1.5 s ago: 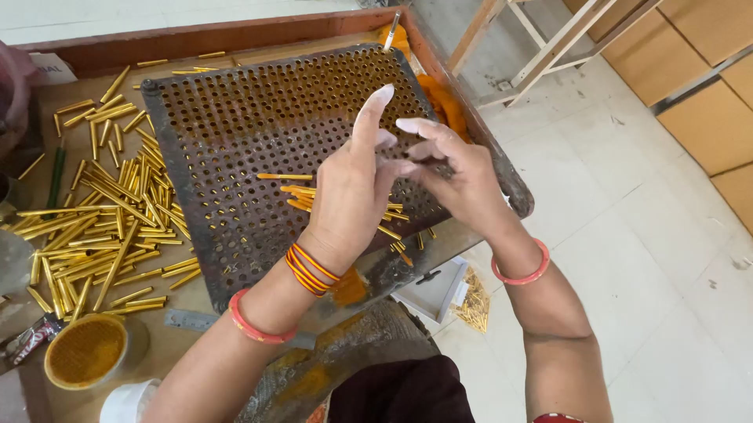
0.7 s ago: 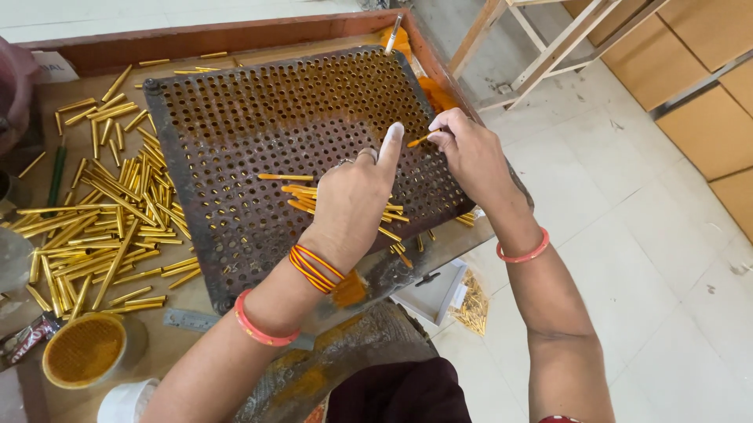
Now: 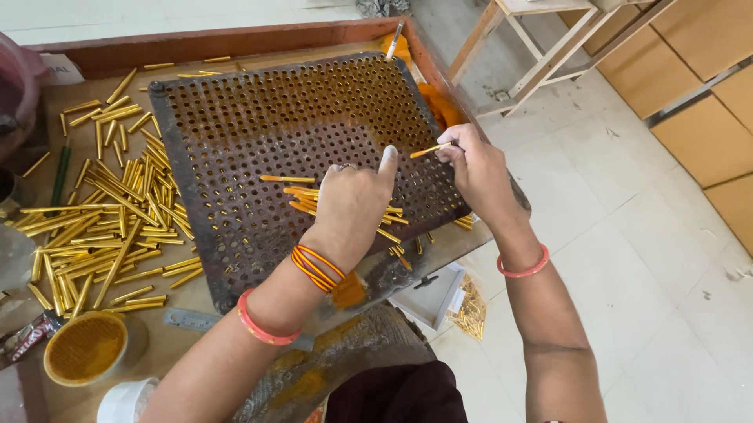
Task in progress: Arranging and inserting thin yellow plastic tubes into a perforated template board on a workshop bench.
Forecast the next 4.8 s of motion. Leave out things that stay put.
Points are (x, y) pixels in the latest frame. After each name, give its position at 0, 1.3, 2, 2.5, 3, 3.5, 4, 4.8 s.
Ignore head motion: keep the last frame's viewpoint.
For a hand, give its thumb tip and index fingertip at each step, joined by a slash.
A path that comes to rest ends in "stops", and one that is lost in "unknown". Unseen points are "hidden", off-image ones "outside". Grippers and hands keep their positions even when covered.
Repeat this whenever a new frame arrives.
thin yellow tube: hidden hidden hidden hidden (371, 151) (384, 159) (410, 143) hidden
left hand: (371, 193)/(389, 146) (312, 176)/(310, 171) (335, 181)/(338, 178) (338, 173)/(348, 104) (343, 176)/(358, 115) (357, 178)/(371, 118) (346, 196)/(351, 184) (352, 185)/(353, 179)
right hand: (446, 144)/(446, 139) (437, 138)/(440, 130) (403, 136)/(425, 130) (427, 148)/(417, 132) (433, 148)/(433, 139) (405, 167)/(392, 146) (425, 137)/(425, 129) (366, 161)/(338, 124)

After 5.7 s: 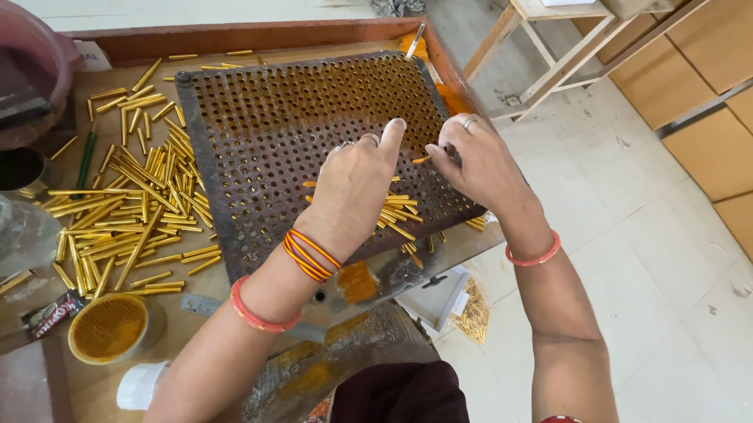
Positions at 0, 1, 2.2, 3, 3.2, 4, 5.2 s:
thin yellow tube: hidden hidden (382, 180) (393, 142) (394, 122) hidden hidden
left hand: (376, 169)/(392, 121) (357, 182)/(364, 170) (339, 175)/(337, 172) (361, 141)/(352, 134) (348, 136)/(352, 76) (347, 156)/(349, 82) (332, 173)/(333, 175)
right hand: (430, 150)/(445, 144) (433, 140)/(437, 130) (440, 148)/(436, 139) (415, 150)/(416, 140) (413, 116)/(413, 108) (383, 140)/(373, 129) (375, 187)/(373, 177)

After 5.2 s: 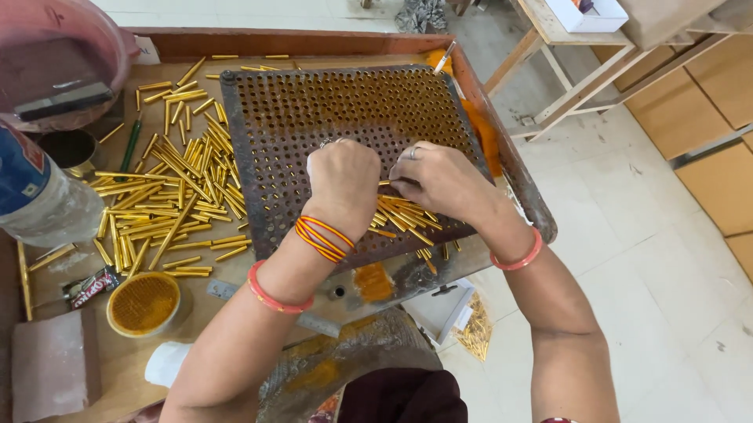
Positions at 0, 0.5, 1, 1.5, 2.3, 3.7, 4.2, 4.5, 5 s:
dark perforated template board: (355, 168) (355, 168) (355, 168) (355, 168) (355, 168) (349, 178) stops
thin yellow tube: (385, 183) (424, 135) hidden hidden hidden hidden hidden hidden hidden
thin yellow tube: hidden (375, 151) (379, 138) (417, 136) hidden hidden hidden hidden hidden
left hand: (356, 174)/(357, 176) (346, 157)/(349, 162) (349, 156)/(353, 157) (355, 179)/(357, 179) (388, 220)/(389, 221) (381, 220)/(383, 220) (377, 223)/(381, 222) (379, 224)/(383, 224) (364, 186)/(375, 159)
right hand: (398, 189)/(398, 179) (436, 131)/(442, 121) (403, 129)/(426, 123) (433, 131)/(435, 122) (432, 211)/(426, 194) (442, 99)/(437, 100) (440, 94)/(436, 96) (439, 95)/(436, 93) (433, 92)/(430, 91)

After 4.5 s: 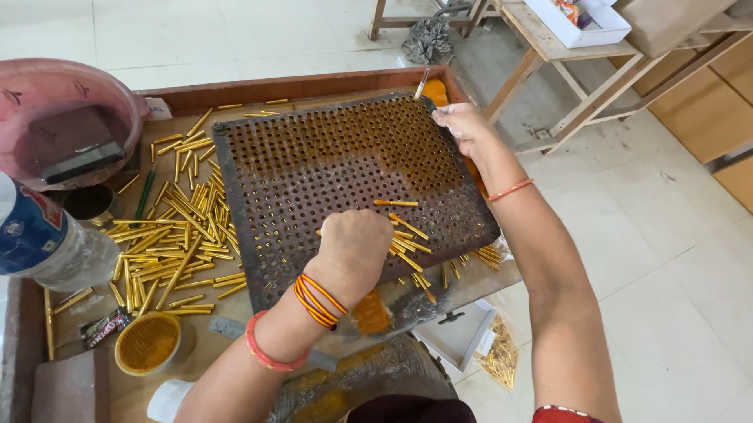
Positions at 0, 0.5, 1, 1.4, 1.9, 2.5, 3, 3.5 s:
short white stick: (422, 83) (422, 83) (422, 83) (422, 83) (422, 83) (429, 82) (468, 79) (452, 104)
left hand: (367, 246)/(371, 245) (329, 215)/(338, 188) (269, 260)/(227, 232) (264, 252)/(264, 238) (282, 266)/(281, 244) (282, 273)/(282, 254) stops
right hand: (433, 114)/(430, 111) (426, 111)/(424, 110) (423, 111)/(419, 112) (422, 115)/(420, 117) (424, 100)/(424, 99) (419, 88)/(422, 82) (456, 78)/(463, 91) (440, 113)/(435, 123)

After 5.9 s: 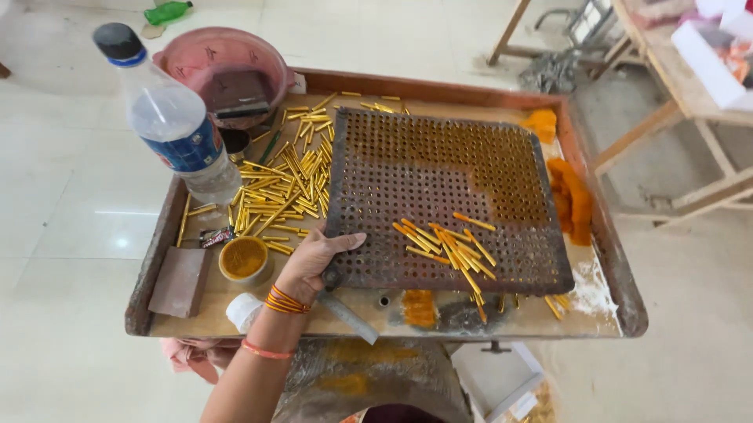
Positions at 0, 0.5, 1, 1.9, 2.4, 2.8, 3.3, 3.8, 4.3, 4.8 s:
short white stick: hidden hidden hidden hidden (590, 248) (588, 222) (621, 214) (555, 219) (195, 228) (217, 210)
long gold rod: (184, 220) (184, 220) (184, 220) (184, 220) (184, 220) (184, 220) (184, 220) (184, 220) (184, 220) (208, 213)
left hand: (361, 235)/(363, 215) (362, 236)/(361, 216) (363, 233)/(367, 217) (372, 238)/(374, 218) (374, 237)/(375, 216) (375, 236)/(374, 213) (374, 240)/(377, 220) (376, 238)/(377, 214) (327, 231)/(340, 222) (332, 225)/(344, 211)

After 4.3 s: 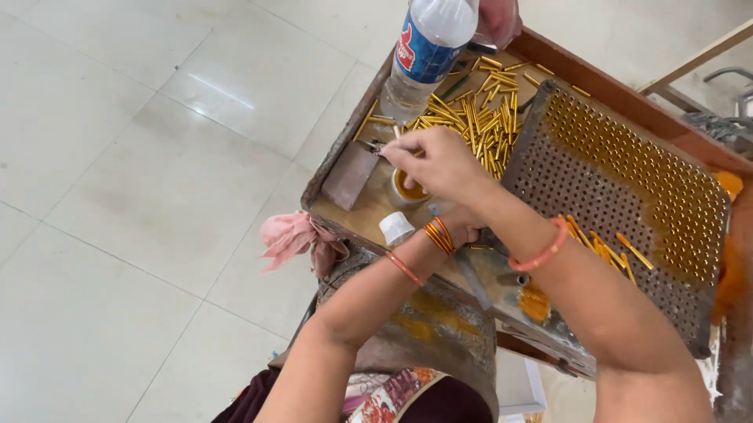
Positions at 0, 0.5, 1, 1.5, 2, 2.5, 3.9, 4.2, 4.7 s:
dark perforated template board: (614, 214) (628, 211) (639, 221) (623, 227) (585, 227) (585, 231) (572, 227) (574, 227) (568, 226)
short white stick: (398, 134) (416, 125) (432, 118) outside outside (736, 214) stops
long gold rod: (366, 120) (390, 123) (415, 127) (744, 226) (725, 231) hidden hidden hidden hidden
left hand: (475, 190)/(490, 187) (492, 188)/(506, 180) (488, 184)/(502, 174) (541, 223)/(547, 206) (514, 224)/(507, 212) (517, 225)/(507, 211) (751, 274)/outside (743, 199)/(731, 193) (742, 221)/(741, 212)
right hand: (392, 156)/(393, 157) (389, 132)/(397, 148) (418, 132)/(420, 143) (732, 251)/(738, 243) (727, 245)/(731, 243) (717, 229)/(717, 230) (714, 218)/(703, 221) (718, 218)/(698, 221) (710, 220)/(701, 217)

